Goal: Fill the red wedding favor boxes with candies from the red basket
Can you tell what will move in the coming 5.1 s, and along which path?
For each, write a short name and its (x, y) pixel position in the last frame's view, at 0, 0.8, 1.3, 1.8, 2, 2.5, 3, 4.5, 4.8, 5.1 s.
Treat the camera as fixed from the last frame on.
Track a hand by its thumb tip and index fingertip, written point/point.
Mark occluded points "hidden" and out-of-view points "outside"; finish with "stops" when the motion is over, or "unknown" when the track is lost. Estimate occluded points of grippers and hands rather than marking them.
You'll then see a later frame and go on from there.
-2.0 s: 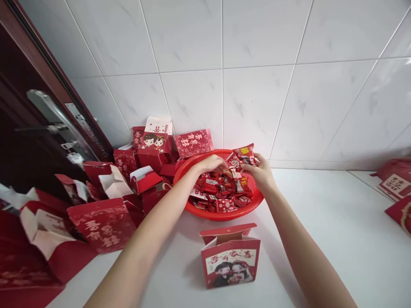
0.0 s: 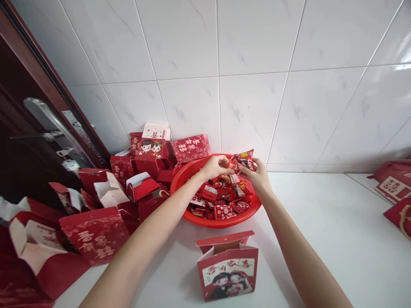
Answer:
red candy pack with white label: (210, 192) (210, 192) (210, 192) (210, 192) (210, 192) (210, 192) (210, 192) (214, 191) (221, 172) (228, 179)
left hand: (238, 175)/(227, 167) (241, 176)/(238, 162) (240, 173)/(234, 154) (237, 167)/(234, 155) (238, 166)/(235, 156) (238, 168)/(235, 158) (237, 167)/(235, 157) (211, 197)/(210, 187) (221, 178)/(220, 168) (218, 172)/(219, 167)

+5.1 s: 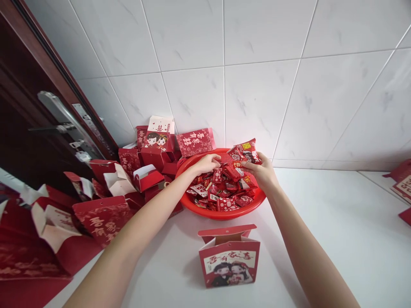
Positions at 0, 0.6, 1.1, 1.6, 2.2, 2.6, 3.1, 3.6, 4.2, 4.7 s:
large red LOVE snack packet: (245, 152) (244, 153) (244, 153) (244, 153) (244, 153) (245, 153) (245, 154) (233, 153) (228, 152) (224, 155)
handful of small red and white wrapped candies: hidden hidden hidden hidden hidden hidden (214, 168) (212, 166) (205, 169) (195, 172)
left hand: (222, 166)/(223, 161) (210, 182)/(211, 184) (224, 190)/(227, 185) (227, 180)/(232, 174) (225, 189)/(231, 187) (233, 192)/(234, 194) (226, 160)/(225, 164) (216, 158)/(221, 158) (211, 158)/(215, 154) (203, 158)/(206, 156)
right hand: (239, 161)/(246, 156) (239, 162)/(246, 156) (239, 162)/(246, 156) (239, 161)/(246, 156) (239, 161)/(246, 156) (239, 162)/(245, 157) (241, 160)/(248, 157) (225, 164)/(232, 157) (221, 165)/(225, 155) (209, 168)/(219, 157)

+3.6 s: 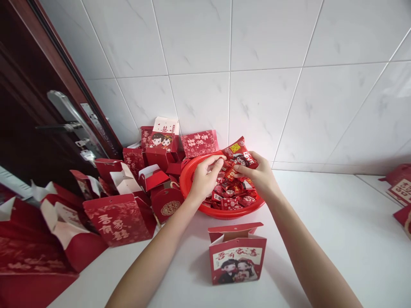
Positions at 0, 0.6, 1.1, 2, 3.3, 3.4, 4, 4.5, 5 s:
red favor box with cartoon bride and groom: (237, 258) (237, 258) (237, 258) (238, 262) (229, 251) (227, 251) (221, 254) stops
large red LOVE snack packet: (240, 154) (237, 153) (237, 155) (246, 229) (228, 212) (227, 211) (226, 224) (217, 231) (220, 242)
handful of small red and white wrapped candies: (218, 167) (214, 169) (206, 171) (207, 263) (208, 254) (203, 255) (185, 243) (183, 242) (184, 250)
small red candy with gold lettering: hidden hidden hidden outside (185, 296) (182, 297) (162, 293) (162, 290) (160, 301)
left hand: (223, 159)/(227, 159) (220, 158)/(223, 154) (215, 158)/(217, 156) (217, 268)/(206, 284) (220, 257)/(226, 264) (218, 257)/(225, 263) (185, 257)/(192, 260) (181, 255)/(189, 260) (185, 260)/(189, 265)
right hand: (232, 164)/(238, 158) (231, 165)/(233, 155) (224, 167)/(231, 157) (263, 237)/(245, 225) unknown

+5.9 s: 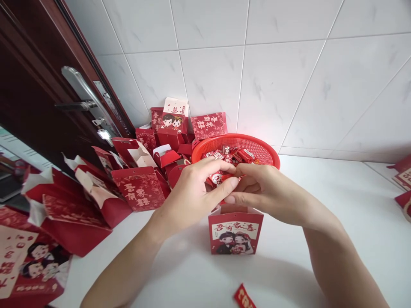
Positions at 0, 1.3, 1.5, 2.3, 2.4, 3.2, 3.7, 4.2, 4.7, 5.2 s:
red favor box with cartoon bride and groom: (235, 232) (235, 232) (234, 235) (235, 231) (235, 230) (233, 221) (235, 219) (236, 225) (233, 237) (237, 221)
handful of small red and white wrapped candies: (218, 179) (224, 203) (223, 203) (230, 198) (231, 198) hidden hidden hidden hidden hidden
small red candy with gold lettering: (244, 298) (244, 298) (244, 298) (244, 298) (244, 298) outside outside hidden hidden hidden
left hand: (236, 178)/(239, 177) (223, 204)/(227, 207) (218, 200)/(224, 202) (230, 205)/(234, 199) (231, 206)/(237, 197) outside/(252, 306) outside/(250, 305) (238, 204)/(244, 217) (217, 238)/(222, 228) (222, 229)/(234, 219)
right hand: (225, 201)/(228, 195) (245, 205)/(246, 206) (247, 204)/(247, 207) (235, 203)/(241, 208) (233, 205)/(237, 203) (243, 201)/(257, 213) (248, 210)/(220, 186) (245, 213)/(218, 172) (255, 258)/(211, 213) (272, 230)/(250, 199)

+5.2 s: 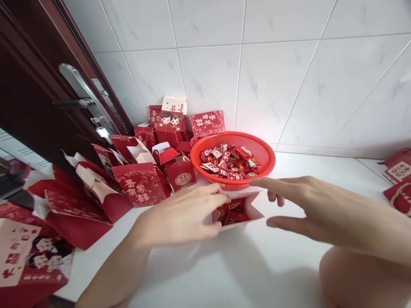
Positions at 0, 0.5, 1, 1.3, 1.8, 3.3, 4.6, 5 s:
red favor box with cartoon bride and groom: (234, 212) (224, 199) (235, 188) (236, 188) (232, 187) (369, 180) hidden hidden
left hand: (219, 220)/(230, 211) (214, 171)/(220, 173) (226, 168)/(225, 151) (226, 165)/(220, 141) (225, 162)/(222, 146) (277, 258)/(284, 261) (277, 244)/(280, 241) (181, 171)/(188, 169)
right hand: (265, 218)/(245, 191) (251, 198)/(238, 171) (252, 170)/(254, 167) (253, 170)/(257, 168) (255, 165)/(243, 153) (404, 175)/(403, 182) unknown

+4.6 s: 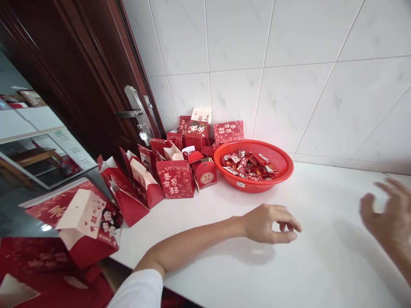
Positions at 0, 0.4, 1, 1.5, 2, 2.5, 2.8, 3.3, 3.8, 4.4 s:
red favor box with blossom pattern: (175, 180) (175, 180) (180, 179) (197, 193) (246, 204) (242, 197) (240, 198) (248, 206) (250, 203) (251, 203)
left hand: (296, 239)/(300, 237) (217, 164)/(220, 164) (181, 160)/(184, 156) (191, 173)/(190, 177) (243, 183)/(257, 189) (241, 184)/(251, 185) (232, 185)/(249, 183) (222, 193)/(256, 187) (235, 192)/(259, 189) (250, 181)/(255, 175)

